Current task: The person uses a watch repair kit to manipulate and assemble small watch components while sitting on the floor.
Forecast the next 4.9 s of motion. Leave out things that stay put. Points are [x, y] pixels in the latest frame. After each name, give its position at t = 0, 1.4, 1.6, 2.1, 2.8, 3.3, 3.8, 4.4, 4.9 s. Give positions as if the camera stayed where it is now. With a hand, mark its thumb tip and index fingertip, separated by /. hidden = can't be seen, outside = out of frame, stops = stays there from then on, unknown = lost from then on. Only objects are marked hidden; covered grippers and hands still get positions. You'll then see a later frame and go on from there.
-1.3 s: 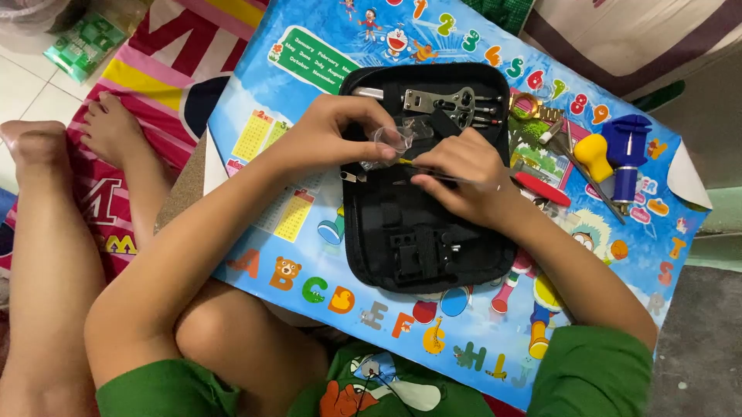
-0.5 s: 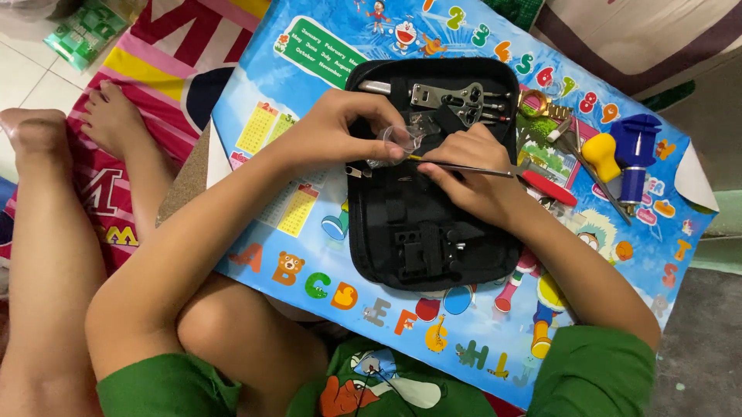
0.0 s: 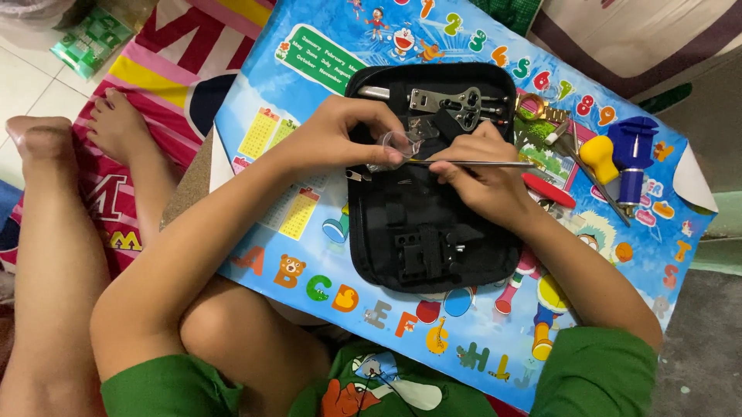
metal tweezers: [470, 163] [459, 185] [464, 179] [471, 174] [497, 165] [511, 160] [505, 167] [476, 173] [474, 170]
small round clear plastic container: [395, 145] [395, 149] [397, 151] [397, 150] [396, 148] [401, 159] [398, 150] stops
left hand: [399, 163]/[402, 142] [403, 168]/[407, 145] [403, 169]/[408, 148] [403, 166]/[407, 146] [402, 165]/[407, 148] [405, 178]/[411, 160] [403, 167]/[408, 147] stops
right hand: [430, 162]/[427, 168] [422, 187]/[428, 185] [425, 179]/[429, 178] [426, 177]/[429, 181] [450, 170]/[445, 174] [469, 159]/[451, 171] [445, 172]/[451, 188] [430, 173]/[437, 181] [428, 174]/[432, 181]

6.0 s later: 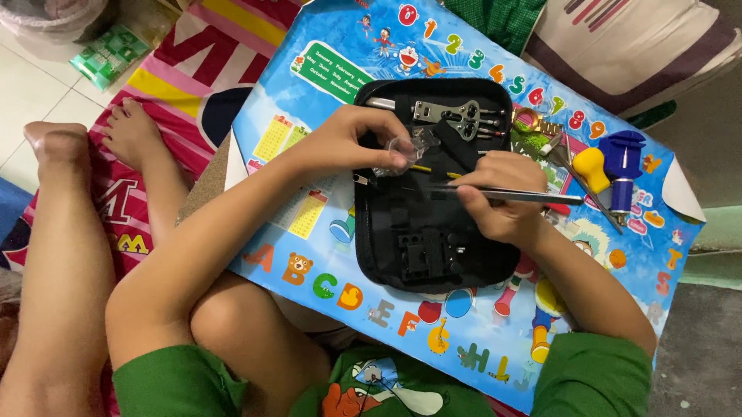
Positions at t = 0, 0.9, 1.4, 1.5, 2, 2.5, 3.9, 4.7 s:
metal tweezers: [508, 195] [465, 189] [463, 186] [464, 186] [502, 183] [495, 193] [420, 334] [396, 318]
small round clear plastic container: [401, 151] [401, 152] [400, 152] [401, 153] [402, 158] [400, 156] [339, 150] [340, 163]
left hand: [406, 167]/[411, 149] [403, 167]/[410, 148] [406, 168]/[410, 151] [405, 169]/[410, 150] [406, 175]/[411, 155] [405, 172]/[409, 155] [332, 164]/[349, 130] [337, 175]/[349, 149]
right hand: [455, 186]/[450, 187] [425, 186]/[435, 191] [426, 182]/[434, 189] [427, 179]/[436, 190] [468, 163]/[457, 157] [455, 179]/[443, 163] [373, 266]/[359, 257] [363, 266]/[355, 253]

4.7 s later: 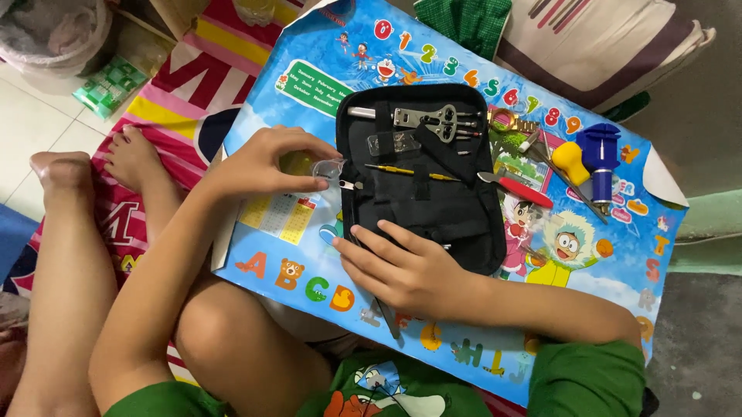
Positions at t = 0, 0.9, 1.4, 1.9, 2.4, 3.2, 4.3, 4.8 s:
metal tweezers: [388, 317] [333, 285] stops
left hand: [325, 185]/[336, 159] [323, 182]/[335, 115] [326, 185]/[336, 119] [388, 187]/[390, 168] [387, 167]/[392, 160] [404, 168]/[403, 173] [410, 165]/[423, 167] [411, 158]/[422, 161]
right hand: [354, 269]/[346, 258] [333, 241]/[316, 231] [380, 225]/[370, 191] [471, 186]/[469, 176] [472, 170]/[476, 158] [492, 160]/[488, 155] [512, 151]/[509, 164] [522, 151]/[514, 168]

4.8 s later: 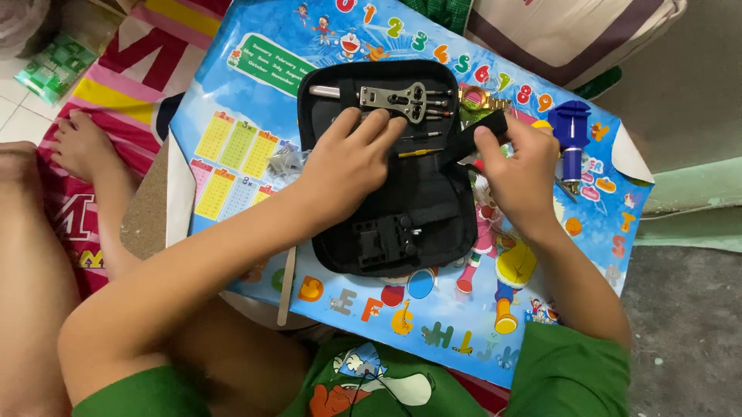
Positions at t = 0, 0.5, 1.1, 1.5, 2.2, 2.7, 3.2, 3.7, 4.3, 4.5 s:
red-handled case knife: [478, 164] [478, 164] [478, 164] [478, 164] [478, 164] [478, 164] [478, 164] [478, 164] [509, 178] [526, 175]
left hand: [372, 139]/[383, 141] [348, 146]/[355, 141] [338, 152]/[349, 142] [330, 148]/[341, 143] [334, 137]/[342, 135] [357, 127]/[351, 131] [371, 154]/[370, 149] [390, 181]/[397, 172] [377, 152]/[378, 149] [356, 156]/[358, 154]
right hand: [486, 130]/[479, 147] [487, 128]/[487, 155] [477, 135]/[493, 160] [478, 136]/[493, 160] [438, 167]/[445, 160] [450, 158]/[456, 154] [517, 132]/[522, 132] [522, 141]/[548, 136] [525, 195]/[540, 181] [540, 193]/[562, 179]

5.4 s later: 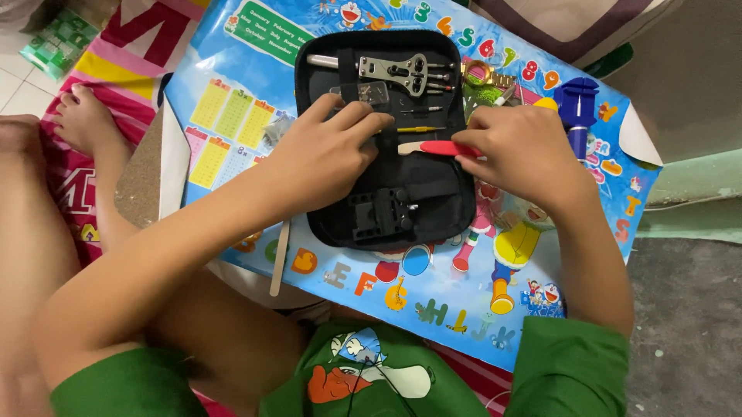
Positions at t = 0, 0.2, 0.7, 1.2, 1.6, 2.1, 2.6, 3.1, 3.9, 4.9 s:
red-handled case knife: [443, 148] [437, 147] [421, 147] [415, 149] [413, 150] [415, 151] [426, 149] [433, 151] [420, 151] [424, 155]
left hand: [367, 153]/[368, 147] [366, 158]/[369, 148] [370, 151]/[373, 143] [372, 150]/[368, 144] [365, 147]/[366, 148] [375, 147]/[396, 136] [386, 138]/[381, 136] [405, 146]/[385, 148] [403, 146]/[388, 143] [395, 153]/[384, 153]
right hand: [468, 157]/[462, 138] [460, 155]/[456, 137] [442, 152]/[438, 141] [431, 153]/[428, 143] [421, 154]/[426, 143] [428, 158]/[428, 144] [427, 158]/[434, 145] [415, 156]/[432, 151] [419, 159]/[422, 147] [417, 160]/[418, 147]

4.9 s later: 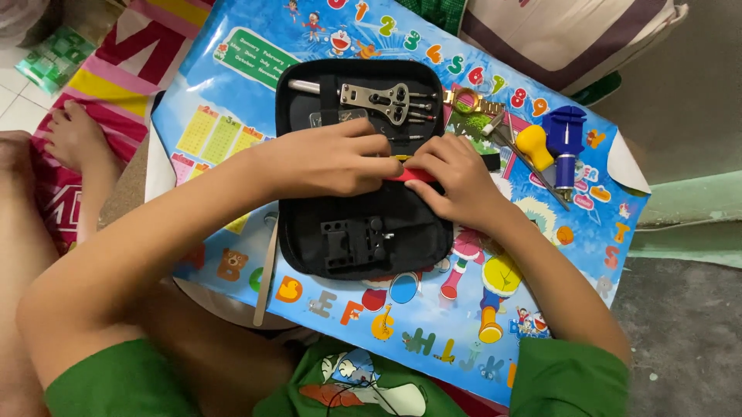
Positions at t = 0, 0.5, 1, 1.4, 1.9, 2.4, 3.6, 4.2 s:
red-handled case knife: [408, 175] [415, 174] [410, 174] [403, 174] [394, 173] [384, 171] [378, 176] [379, 176]
left hand: [381, 172]/[371, 172] [384, 170]/[375, 170] [392, 171]/[378, 168] [390, 164]/[389, 175] [392, 161]/[384, 164] [349, 153]/[355, 138] [353, 186]/[336, 165] [350, 181]/[341, 170]
right hand: [404, 178]/[406, 166] [407, 175]/[407, 165] [404, 176]/[407, 164] [403, 172]/[405, 164] [389, 171]/[402, 171] [394, 179]/[393, 163] stops

